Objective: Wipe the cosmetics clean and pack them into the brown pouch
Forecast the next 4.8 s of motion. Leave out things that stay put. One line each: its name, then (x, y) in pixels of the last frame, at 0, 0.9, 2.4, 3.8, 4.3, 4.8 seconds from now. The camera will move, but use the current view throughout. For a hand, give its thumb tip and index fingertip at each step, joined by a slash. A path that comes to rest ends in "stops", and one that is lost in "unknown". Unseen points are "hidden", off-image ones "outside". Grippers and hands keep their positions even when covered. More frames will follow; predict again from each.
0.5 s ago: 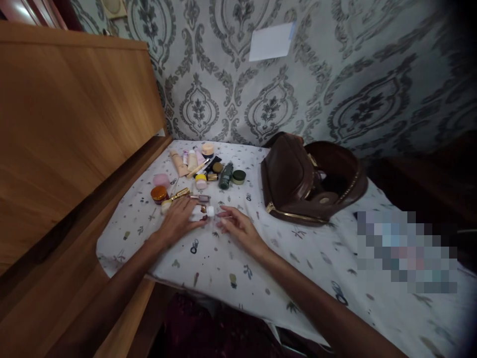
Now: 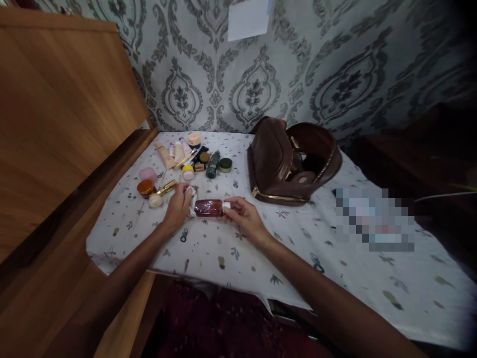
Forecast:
white wipe: (192, 202) (200, 203) (206, 208) (197, 203) (212, 203) (204, 205)
left hand: (190, 189)/(192, 188) (200, 202)/(202, 203) (208, 215)/(210, 200) (198, 209)/(202, 194) (210, 210)/(216, 192) (199, 211)/(209, 193)

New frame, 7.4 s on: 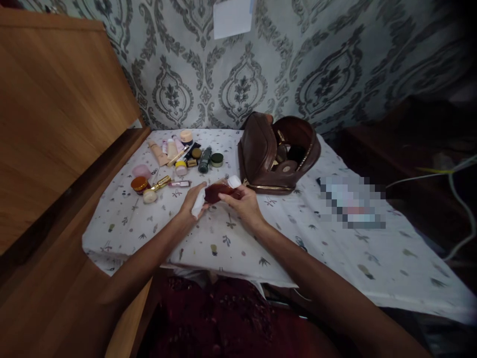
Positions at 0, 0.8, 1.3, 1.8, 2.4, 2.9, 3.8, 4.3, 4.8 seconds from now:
amber bottle with white cap: (221, 192) (226, 199) (224, 200) (236, 186) (249, 190) (297, 170) (296, 161) (296, 157) (290, 162)
white wipe: (199, 203) (217, 203) (215, 202) (224, 204) (223, 200) (256, 183) hidden hidden hidden
left hand: (209, 181)/(209, 189) (223, 176)/(220, 186) (229, 173)/(222, 189) (228, 181)/(228, 186) (238, 178)/(239, 195) (270, 158)/(278, 179) (273, 197)/(287, 182) (268, 198)/(285, 181) (268, 198)/(285, 180)
right hand: (218, 194)/(221, 188) (212, 204)/(218, 203) (214, 206)/(218, 205) (230, 187)/(226, 182) (251, 196)/(246, 167) (323, 149)/(307, 145) unknown

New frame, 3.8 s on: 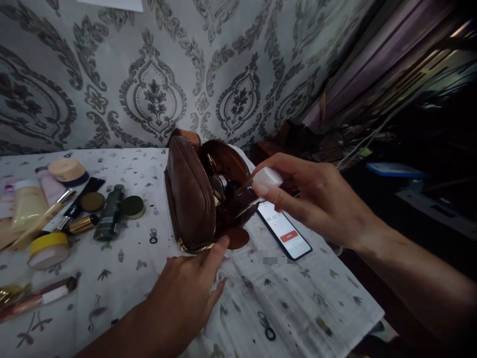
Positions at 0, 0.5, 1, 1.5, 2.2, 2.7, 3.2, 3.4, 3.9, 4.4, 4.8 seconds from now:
amber bottle with white cap: (236, 229) (232, 210) (225, 208) stops
white wipe: hidden hidden hidden (210, 316) (213, 307) (209, 303) (204, 288) (202, 292) (158, 305) (134, 301) (119, 305)
left hand: (216, 277)/(228, 240) (211, 276)/(226, 239) (210, 275)/(225, 239) (209, 277)/(224, 244) (205, 277)/(226, 246) (202, 274)/(221, 245) (203, 265)/(218, 235) (198, 276)/(210, 242) (150, 321)/(158, 283) (130, 309)/(138, 280) (124, 313)/(121, 296)

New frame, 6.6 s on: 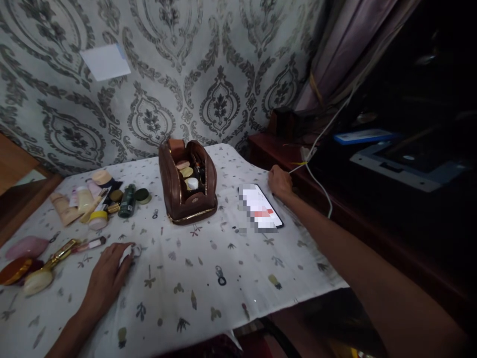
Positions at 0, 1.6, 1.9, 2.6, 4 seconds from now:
white wipe: (130, 253) hidden (143, 268) hidden hidden

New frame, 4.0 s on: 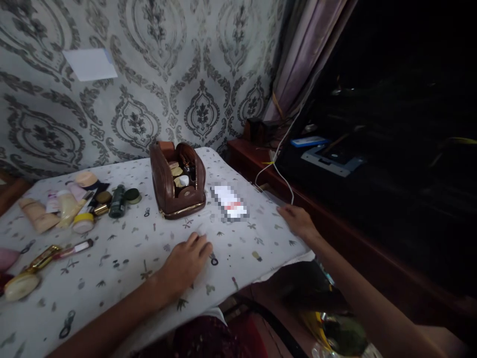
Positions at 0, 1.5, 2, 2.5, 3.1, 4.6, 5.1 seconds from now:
white wipe: hidden (9, 210) (65, 213) (77, 214) (94, 214) outside outside
peach cosmetic tube: (37, 215) (37, 215) (42, 218) (46, 221) (29, 216) stops
pale yellow cream tube: (68, 206) (68, 206) hidden hidden (51, 224) (50, 232) (50, 232)
pink makeup sponge: (7, 259) (7, 259) (7, 259) (7, 259) (7, 259) (5, 253) (13, 247)
round amber-gold jar: outside outside outside outside outside (9, 278) (10, 280)
left hand: (195, 258)/(207, 251) (2, 210)/(13, 201) (66, 200)/(64, 197) (74, 201)/(74, 196) (107, 194)/(109, 189) (9, 254)/outside (27, 244)/(10, 254)
right hand: (275, 208)/(275, 215) (95, 244)/(94, 245) (97, 244)/(94, 247) (98, 244)/(94, 247) (97, 242)/(95, 244) (98, 243)/(93, 245) (101, 246)/(91, 248)

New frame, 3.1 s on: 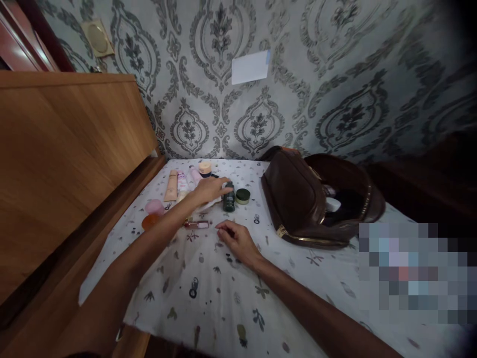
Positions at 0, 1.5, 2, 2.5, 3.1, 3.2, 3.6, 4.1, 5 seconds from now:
white wipe: (212, 202) (151, 229) (151, 231) (152, 232) (153, 233) (152, 234) (158, 232) (177, 233) (220, 234)
pink lip gloss tube: (198, 225) (198, 225) (198, 225) (198, 225) (198, 225) (198, 225) (198, 225) (198, 225) (219, 245)
pink makeup sponge: (154, 207) (160, 206) (161, 204) (162, 204) (163, 205) (163, 205) (167, 204) (166, 208) (166, 208)
round amber-gold jar: (150, 222) (161, 226) (159, 227) (159, 227) (159, 227) (159, 227) (164, 226) (159, 228) (159, 228)
left hand: (228, 189)/(226, 183) (164, 209)/(154, 204) (171, 206)/(159, 207) unknown
right hand: (219, 231)/(215, 231) (219, 232)/(213, 231) (218, 236)/(211, 233) (230, 251)/(222, 250) (354, 247)/(344, 235) (356, 251)/(345, 237) (317, 247)/(309, 241) (234, 246)/(225, 241) (228, 242)/(224, 225)

